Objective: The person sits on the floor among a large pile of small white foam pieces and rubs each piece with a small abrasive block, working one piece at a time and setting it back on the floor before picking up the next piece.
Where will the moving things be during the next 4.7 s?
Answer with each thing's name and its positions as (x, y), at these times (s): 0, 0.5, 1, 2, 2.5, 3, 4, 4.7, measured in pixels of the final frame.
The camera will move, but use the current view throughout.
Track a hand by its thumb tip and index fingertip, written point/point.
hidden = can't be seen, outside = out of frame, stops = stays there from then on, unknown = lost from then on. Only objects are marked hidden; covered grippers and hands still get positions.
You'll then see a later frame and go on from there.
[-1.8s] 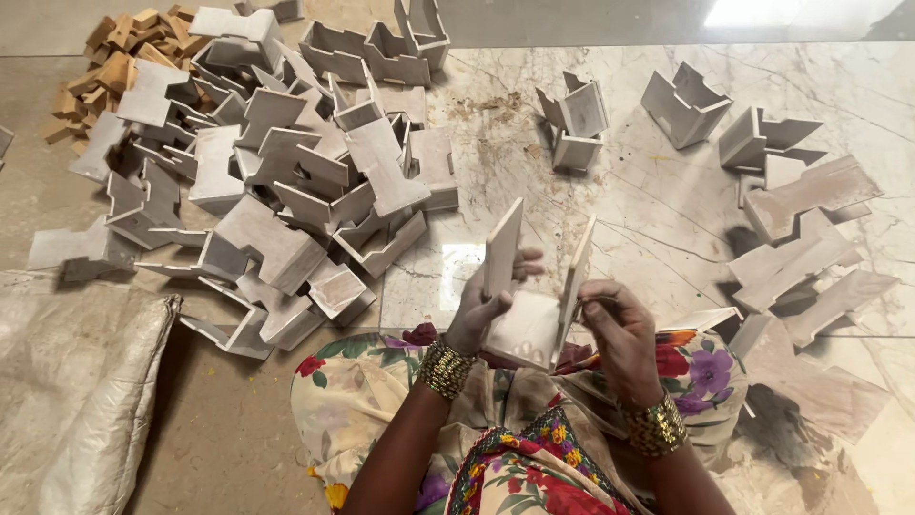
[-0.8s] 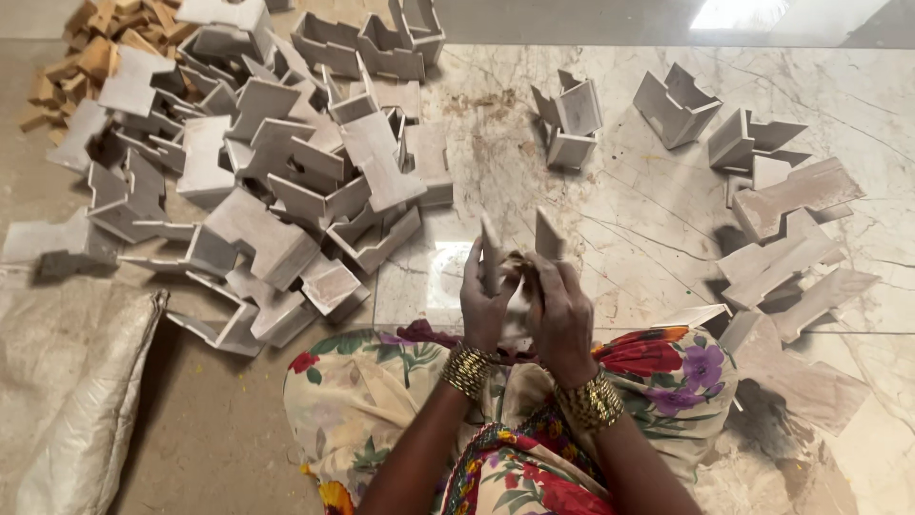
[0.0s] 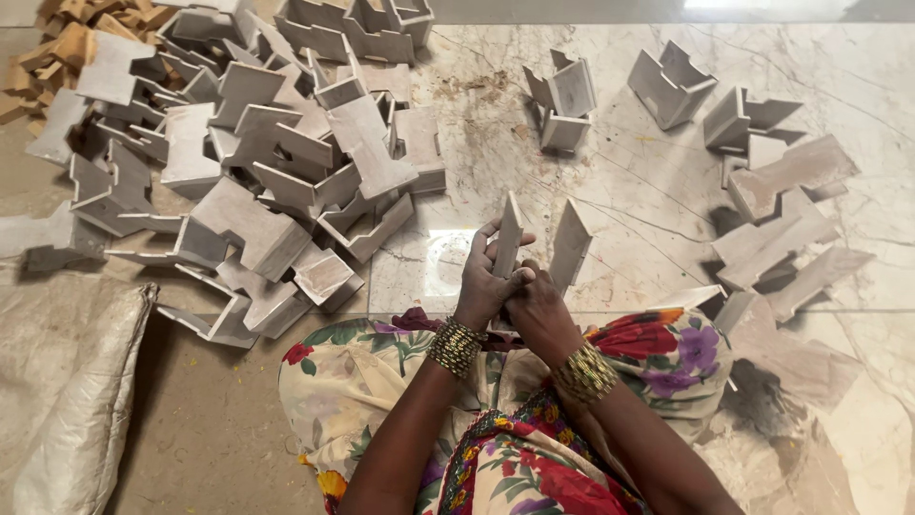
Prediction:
white U-shaped foam piece: (538, 257) (494, 243) (525, 242) (534, 251) (509, 254) (523, 254) (507, 272) (515, 278)
small brown abrasive block: (543, 271) (561, 283) (563, 285) (532, 326) (557, 271) (535, 255) (555, 254) (570, 266)
left hand: (531, 274)/(503, 220) (446, 231)/(489, 229) (499, 239)/(506, 242) (496, 247)/(533, 242) (467, 236)/(527, 229) (501, 253)/(520, 231) (547, 286)/(544, 242) (537, 307)/(548, 268)
right hand: (510, 292)/(511, 285) (569, 282)/(556, 278) (568, 284)/(554, 279) (544, 317)/(533, 305) (549, 281)/(540, 280) (539, 254)/(539, 253) (564, 267)/(552, 254) (571, 267)/(569, 267)

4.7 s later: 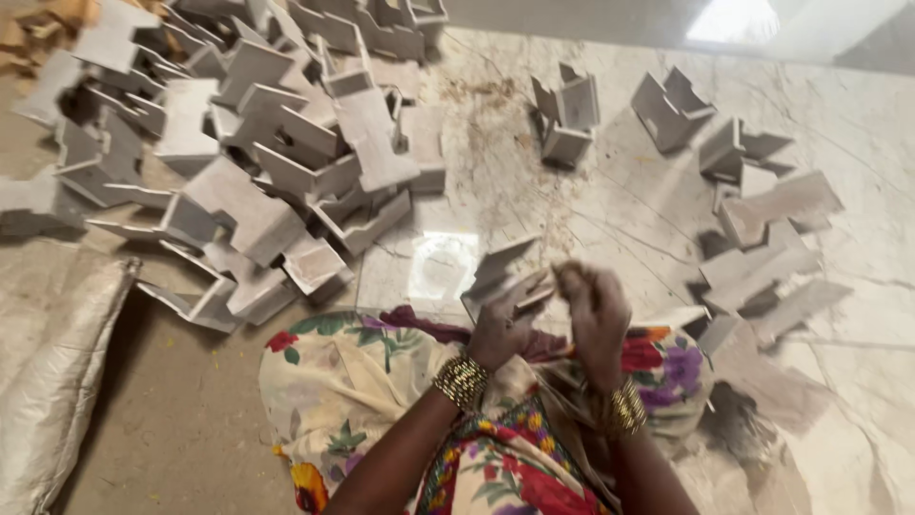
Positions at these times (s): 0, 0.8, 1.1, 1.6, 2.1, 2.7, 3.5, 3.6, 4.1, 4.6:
white U-shaped foam piece: (508, 283) (498, 286) (503, 282) (504, 271) (397, 109) (275, 99) stops
white U-shaped foam piece: (778, 292) (778, 292) (778, 292) (778, 292) (778, 292) (778, 292) (778, 292) (778, 292) (790, 294) (601, 168)
small brown abrasive block: (566, 275) (597, 250) (517, 274) (465, 194) (423, 128) (297, 118) (555, 213) (580, 222) (583, 211) (575, 211)
left hand: (529, 313)/(543, 276) (534, 311)/(555, 294) (546, 326)/(546, 310) (506, 265)/(503, 245) (388, 148)/(371, 136) (290, 121)/(289, 124) (661, 217)/(652, 194) (707, 213)/(705, 184) (762, 298)/(749, 270) (604, 179)/(602, 179)
right hand: (567, 276)/(565, 276) (602, 255)/(602, 245) (521, 279)/(513, 266) (539, 326)/(531, 317) (428, 134)/(421, 129) (307, 126)/(299, 117) (647, 216)/(618, 209) (583, 213)/(574, 212) (584, 206)/(576, 208) (565, 216)/(565, 215)

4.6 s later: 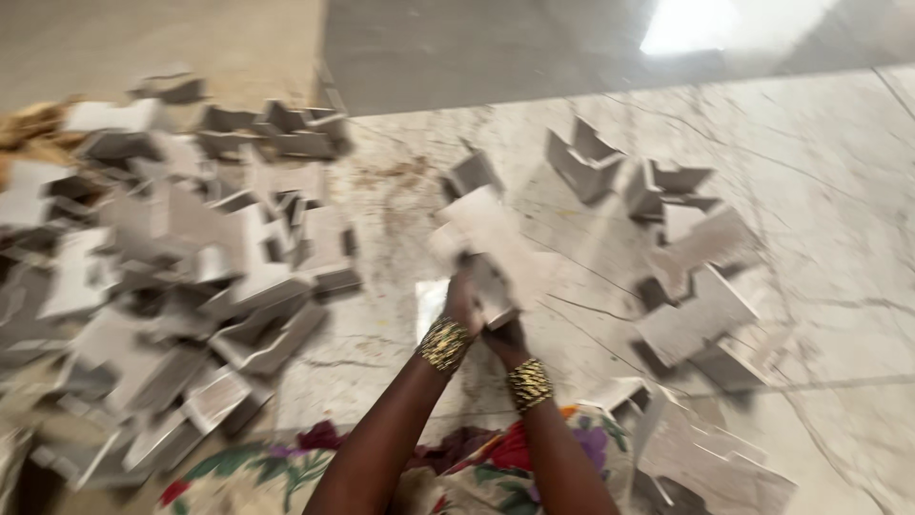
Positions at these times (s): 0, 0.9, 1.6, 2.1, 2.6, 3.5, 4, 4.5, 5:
white U-shaped foam piece: (490, 250) (375, 346) (384, 374) (373, 379) (372, 395) (374, 398) (394, 372) (437, 393) (406, 425)
small brown abrasive block: (464, 305) (393, 340) (430, 405) (383, 445) (324, 463) (362, 456) (391, 426) hidden hidden
left hand: (493, 263)/(498, 259) (379, 359)/(395, 347) (301, 363)/(328, 340) (317, 384)/(352, 383) (319, 401)/(341, 390) (294, 367)/(341, 371) (323, 360)/(373, 365) (364, 386)/(408, 385) (366, 427)/(378, 348)
right hand: (472, 301)/(474, 298) (401, 356)/(383, 339) (431, 403)/(415, 400) (399, 454)/(383, 440) (331, 457)/(331, 459) (372, 453)/(359, 457) (408, 441)/(388, 420) (370, 404)/(371, 394) (413, 411)/(423, 417)

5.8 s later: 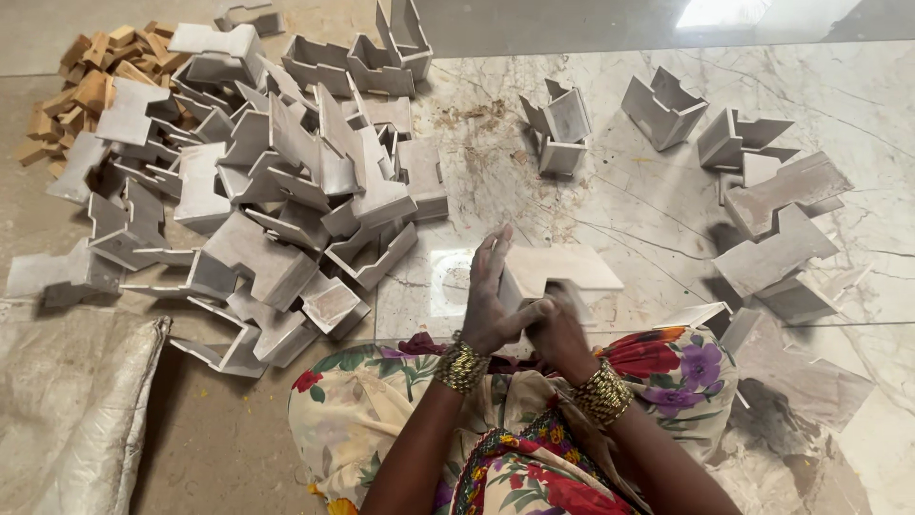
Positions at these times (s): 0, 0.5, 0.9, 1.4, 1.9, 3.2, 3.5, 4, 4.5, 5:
white U-shaped foam piece: (558, 283) (548, 275) (469, 243) (489, 240) (491, 240) (520, 260) (536, 262) (518, 244) (507, 282) (498, 275)
small brown abrasive block: hidden hidden (560, 228) (513, 257) (526, 232) (577, 241) (582, 266) (577, 256) (536, 292) (505, 310)
left hand: (552, 309)/(505, 227) (550, 305)/(498, 230) (410, 257)/(417, 249) (438, 253)/(444, 249) (426, 257)/(480, 243) (435, 280)/(503, 282) (519, 311)/(490, 296) (538, 288)/(543, 241) (462, 263)/(534, 269) (459, 260)/(525, 252)
right hand: (526, 317)/(523, 314) (540, 300)/(539, 299) (558, 239)/(555, 224) (515, 262)/(499, 253) (540, 234)/(533, 229) (569, 246)/(569, 240) (577, 262)/(574, 264) (581, 245)/(573, 245) (531, 290)/(530, 289) (519, 308)/(506, 302)

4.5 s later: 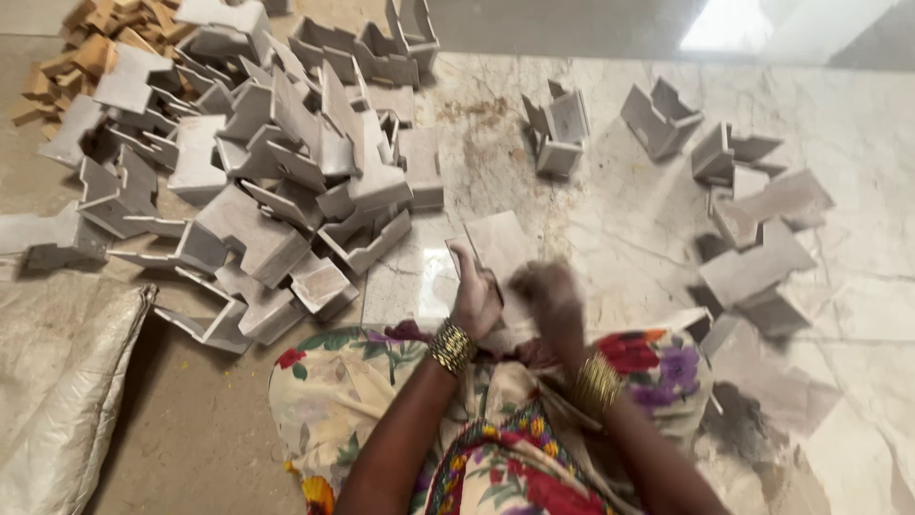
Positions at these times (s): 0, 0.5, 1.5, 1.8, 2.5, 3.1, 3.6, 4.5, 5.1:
white U-shaped foam piece: (496, 272) (488, 263) (505, 293) (485, 285) (471, 281) (486, 289) (471, 148) (407, 125) (407, 125)
small brown abrasive block: (523, 282) (492, 296) (533, 266) (516, 282) (528, 258) (509, 319) (468, 174) (536, 208) (745, 253)
left hand: (454, 250)/(524, 261) (451, 245)/(516, 243) (482, 257)/(538, 256) (482, 277)/(521, 242) (526, 297)/(525, 255) (484, 253)/(493, 260) (391, 210)/(405, 214) (485, 216)/(495, 223) (623, 249)/(625, 258)
right hand: (519, 280)/(518, 278) (506, 296)/(494, 289) (538, 263)/(536, 258) (528, 278)/(523, 267) (550, 270)/(530, 252) (510, 318)/(504, 323) (470, 164)/(467, 168) (541, 204)/(535, 204) (741, 232)/(754, 242)

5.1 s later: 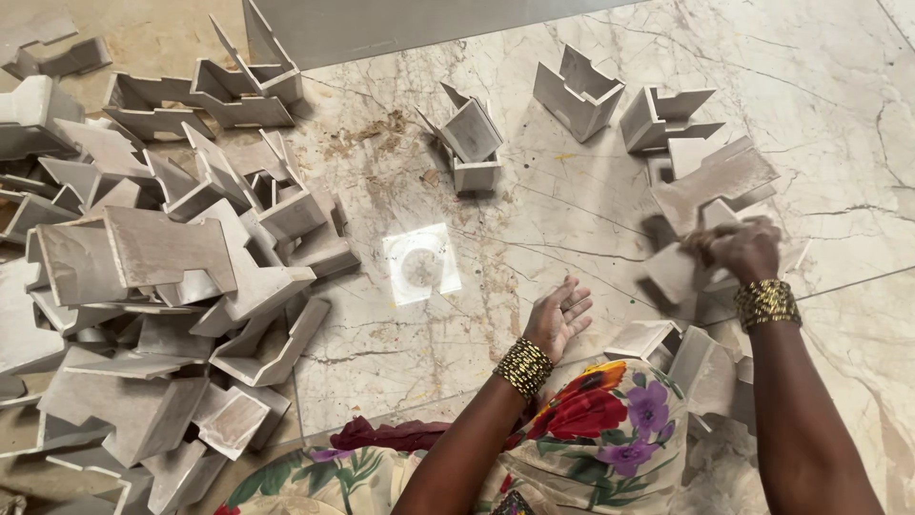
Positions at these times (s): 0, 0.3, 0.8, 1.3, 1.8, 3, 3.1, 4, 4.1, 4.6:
white U-shaped foam piece: (701, 265) (604, 302) (499, 320) (458, 330) (426, 356) (426, 326) (420, 332) (458, 349) (459, 349) (434, 350)
white foam piece with brownish stain: (713, 186) (659, 213) (639, 224) stops
small brown abrasive block: (701, 246) (605, 293) (535, 316) (454, 366) (399, 412) (453, 375) hidden hidden hidden (416, 399)
left hand: (570, 281)/(575, 279) (559, 286)/(552, 286) (507, 318)/(448, 300) (415, 326)/(443, 344) (363, 372)/(406, 395) (384, 358)/(403, 329) (418, 355)/(427, 330) (461, 387)/(410, 339) (462, 388)/(407, 335) (422, 373)/(392, 323)
right hand: (692, 225)/(707, 231) (604, 285)/(610, 282) (525, 308)/(528, 312) (452, 367)/(445, 370) (401, 417)/(397, 412) (448, 377)/(448, 375) (423, 413)/(423, 409) (467, 390)/(474, 390) (457, 384)/(464, 385) (431, 432)/(428, 394)

